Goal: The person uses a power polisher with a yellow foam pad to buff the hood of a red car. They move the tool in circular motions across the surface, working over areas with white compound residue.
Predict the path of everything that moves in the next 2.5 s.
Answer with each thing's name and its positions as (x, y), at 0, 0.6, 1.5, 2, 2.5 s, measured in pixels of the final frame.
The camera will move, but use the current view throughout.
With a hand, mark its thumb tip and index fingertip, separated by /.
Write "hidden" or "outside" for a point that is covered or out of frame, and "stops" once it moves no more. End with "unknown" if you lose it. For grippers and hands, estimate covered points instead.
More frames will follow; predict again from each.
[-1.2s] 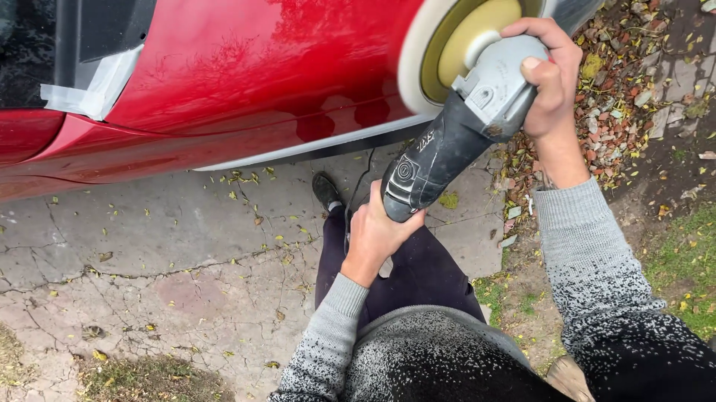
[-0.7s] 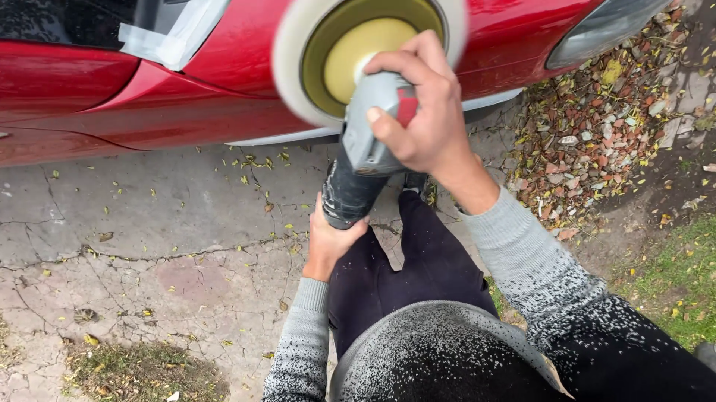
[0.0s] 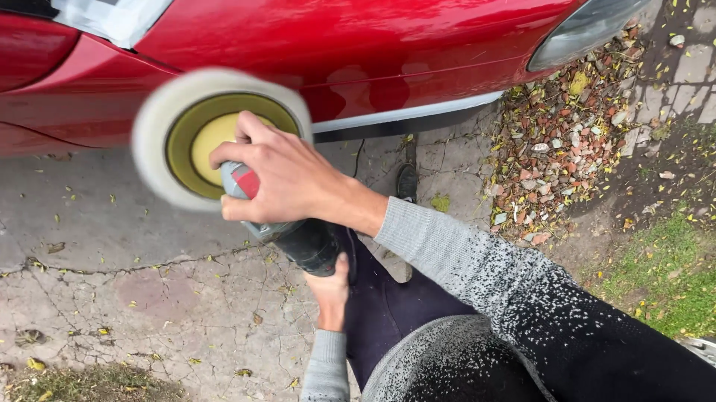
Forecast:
gray and black power polisher with yellow pad: (248, 192) (428, 144) (329, 185) (267, 210) (391, 165)
left hand: (344, 255)/(328, 243) (474, 236)/(447, 220) (429, 243)/(404, 233) (385, 251)/(373, 248) (464, 247)/(437, 233)
right hand: (233, 206)/(219, 166) (419, 124)/(410, 97) (300, 179)/(286, 156) (228, 211)/(216, 182) (372, 147)/(361, 125)

